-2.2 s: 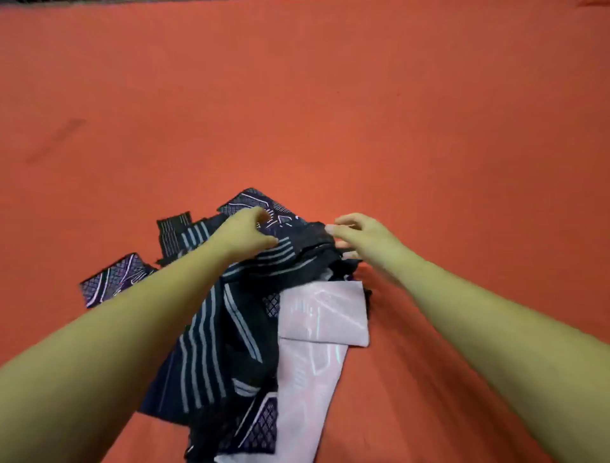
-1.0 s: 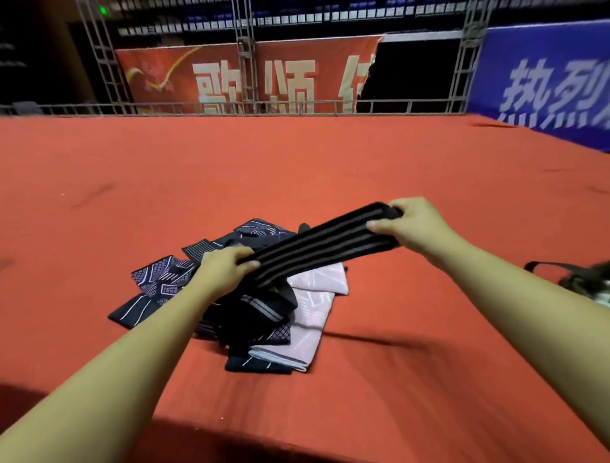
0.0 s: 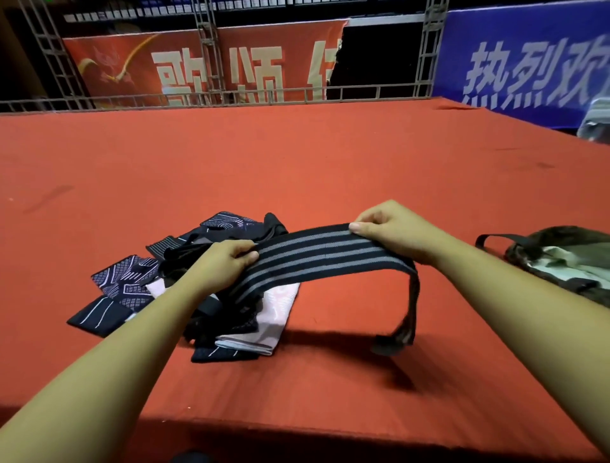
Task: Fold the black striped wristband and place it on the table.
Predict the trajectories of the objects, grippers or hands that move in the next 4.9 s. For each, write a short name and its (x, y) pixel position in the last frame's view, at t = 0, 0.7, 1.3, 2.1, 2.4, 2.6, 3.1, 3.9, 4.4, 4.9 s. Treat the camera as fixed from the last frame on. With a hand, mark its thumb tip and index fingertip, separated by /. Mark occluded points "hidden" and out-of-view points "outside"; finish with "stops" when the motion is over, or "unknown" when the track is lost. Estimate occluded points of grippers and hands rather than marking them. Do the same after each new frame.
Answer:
black wristband with gray stripes: (319, 252) (362, 322) (359, 303) (365, 320) (361, 324) (351, 327) (378, 324) (360, 308) (369, 310) (374, 315)
left hand: (256, 254)/(258, 262) (352, 313)/(356, 282) (353, 318)/(346, 320) (337, 258)/(375, 262) (327, 262)/(363, 264) (320, 256)/(364, 266) (387, 305)/(398, 303) (353, 266)/(369, 272) (369, 271)/(367, 262) (369, 295)/(387, 302)
right hand: (346, 226)/(354, 243) (361, 312)/(358, 307) (407, 264)/(412, 258) (378, 253)/(370, 243) (360, 297)/(347, 283) (355, 319)/(339, 294) (374, 254)/(380, 251) (362, 320)/(353, 299) (371, 294)/(388, 265) (381, 295)/(380, 277)

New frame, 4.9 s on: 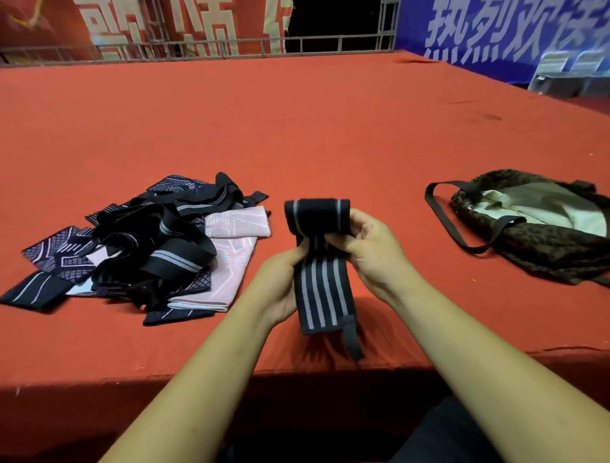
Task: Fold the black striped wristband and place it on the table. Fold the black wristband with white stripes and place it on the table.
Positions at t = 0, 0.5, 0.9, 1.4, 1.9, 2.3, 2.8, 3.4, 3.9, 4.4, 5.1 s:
black wristband with gray stripes: (320, 260) (323, 268) (330, 260) (363, 228) (384, 210) stops
black wristband with two white stripes: (172, 258) (172, 258) (172, 258) (172, 258) (172, 258) (172, 258) (172, 258) (178, 262) (229, 210) (310, 267) (296, 266)
left hand: (313, 241)/(332, 246) (312, 242)/(319, 238) (314, 230)/(320, 230) (355, 235)/(357, 249) (380, 221)/(381, 224) (359, 228)/(362, 229) (209, 230)/(217, 230) (173, 269)/(178, 240) (191, 214)/(191, 205) (239, 297)/(242, 264) (216, 276)/(216, 277)
right hand: (324, 239)/(322, 222) (344, 259)/(334, 239) (337, 265)/(336, 271) (375, 241)/(378, 238) (397, 218)/(395, 216) (404, 218)/(405, 220) (253, 234)/(269, 212) (184, 268)/(201, 245) (273, 200)/(269, 179) (358, 272)/(346, 273) (297, 262)/(305, 260)

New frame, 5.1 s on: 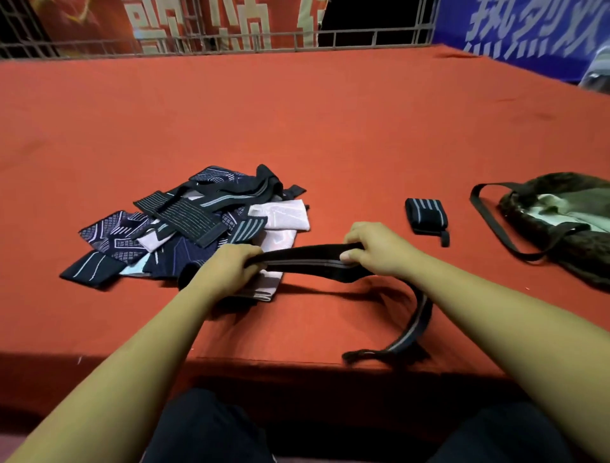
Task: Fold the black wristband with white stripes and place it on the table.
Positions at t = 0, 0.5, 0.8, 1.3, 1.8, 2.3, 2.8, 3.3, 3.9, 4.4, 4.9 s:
black wristband with two white stripes: (338, 263) (423, 283) (442, 294) (394, 299) (374, 293) (379, 303) (376, 307) (387, 295) (373, 307) (373, 305) (387, 290)
left hand: (261, 266)/(261, 268) (251, 251)/(242, 257) (330, 248)/(320, 264) (373, 240)/(374, 229) (381, 279)/(388, 275) (368, 261)/(384, 265) (352, 242)/(381, 255) (390, 266)/(396, 258) (362, 257)/(371, 262) (357, 241)/(360, 250) (386, 257)/(385, 250)
right hand: (343, 258)/(350, 257) (405, 265)/(418, 270) (404, 240)/(413, 248) (395, 253)/(392, 262) (402, 209)/(401, 206) (397, 220)/(387, 208) (396, 286)/(375, 268) (395, 247)/(401, 238) (389, 263)/(389, 249) (383, 306)/(376, 291) (395, 250)/(401, 227)

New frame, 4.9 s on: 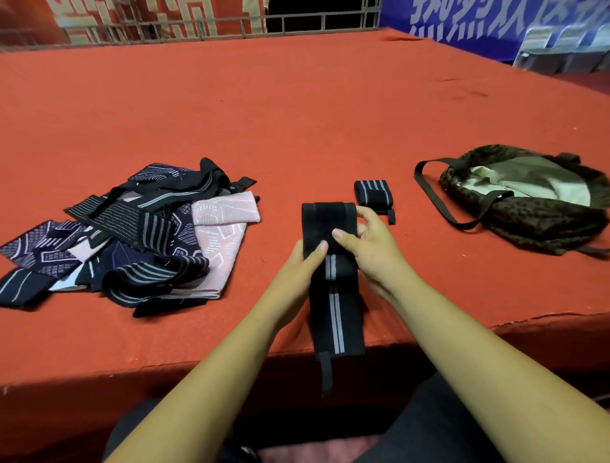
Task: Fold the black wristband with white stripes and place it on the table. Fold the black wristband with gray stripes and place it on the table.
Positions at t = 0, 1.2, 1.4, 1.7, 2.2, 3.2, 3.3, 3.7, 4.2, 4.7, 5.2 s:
black wristband with two white stripes: (332, 272) (330, 254) (344, 239) (364, 203) (340, 193) stops
black wristband with gray stripes: (152, 272) (152, 272) (152, 272) (152, 272) (152, 272) (152, 272) (152, 272) (166, 262) (233, 242) (276, 263) (327, 302)
left hand: (326, 240)/(328, 234) (323, 246)/(325, 243) (343, 247)/(345, 234) (359, 213)/(349, 209) (329, 206)/(332, 199) (181, 221)/(182, 218) (164, 236)/(158, 234) (159, 271)/(172, 258) (223, 248)/(222, 240) (239, 267)/(236, 269) (247, 277)/(247, 284)
right hand: (334, 233)/(340, 210) (345, 252)/(344, 248) (362, 241)/(358, 247) (375, 220)/(373, 216) (350, 201)/(356, 199) (246, 225)/(249, 226) (199, 234)/(218, 239) (176, 260)/(193, 262) (263, 197)/(267, 202) (296, 239)/(291, 237) (366, 265)/(373, 268)

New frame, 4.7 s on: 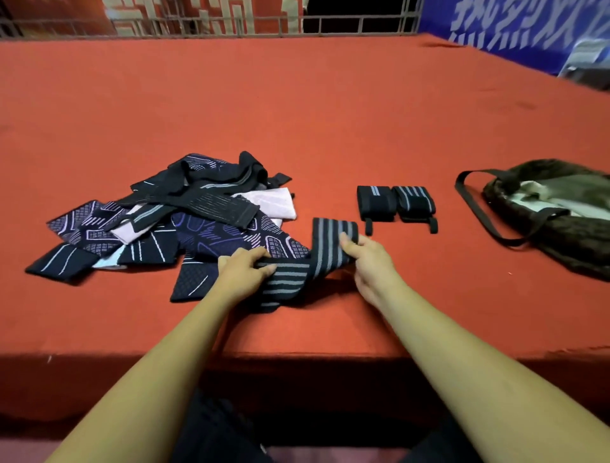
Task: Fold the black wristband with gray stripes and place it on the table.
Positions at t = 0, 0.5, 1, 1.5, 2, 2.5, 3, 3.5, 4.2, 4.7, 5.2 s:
black wristband with gray stripes: (315, 263) (365, 308) (357, 295) (379, 293) (379, 267) (377, 263) (388, 195) (377, 180) (378, 225) (377, 253) (376, 249)
left hand: (274, 263)/(271, 264) (283, 274)/(282, 281) (273, 273)/(281, 274) (269, 270)/(276, 275) (354, 206)/(370, 231) (361, 232)/(367, 226) (387, 233)/(399, 227) (335, 269)/(357, 256) (361, 229)/(372, 216) (353, 207)/(377, 200) (373, 224)/(373, 202)
right hand: (337, 240)/(331, 238) (406, 274)/(412, 277) (294, 288)/(315, 292) (376, 269)/(389, 279) (383, 236)/(382, 237) (382, 213)/(383, 221) (418, 90)/(414, 84) (430, 74)/(429, 57) (401, 125)/(399, 112) (395, 204)/(365, 197) (406, 199)/(387, 182)

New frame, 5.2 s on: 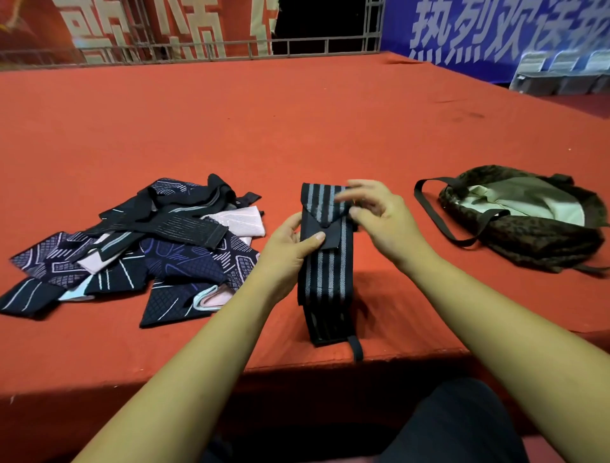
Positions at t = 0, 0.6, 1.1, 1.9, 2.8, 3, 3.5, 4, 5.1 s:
black wristband with gray stripes: (327, 260) (331, 252) (325, 268) (332, 260) (335, 275) (333, 272) (335, 274) (374, 253) (341, 207)
left hand: (325, 237)/(326, 216) (326, 238)/(334, 253) (294, 215)/(319, 224) (321, 224)/(325, 215) (319, 245)/(334, 250) (323, 253)/(325, 247) (325, 257)/(327, 253) (366, 260)/(364, 261) (330, 212)/(327, 210)
right hand: (352, 211)/(334, 197) (338, 200)/(344, 188) (348, 269)/(326, 250) (341, 231)/(341, 226) (343, 280)/(339, 268) (359, 268)/(350, 269) (340, 287)/(338, 289) (382, 266)/(376, 264) (352, 213)/(357, 219)

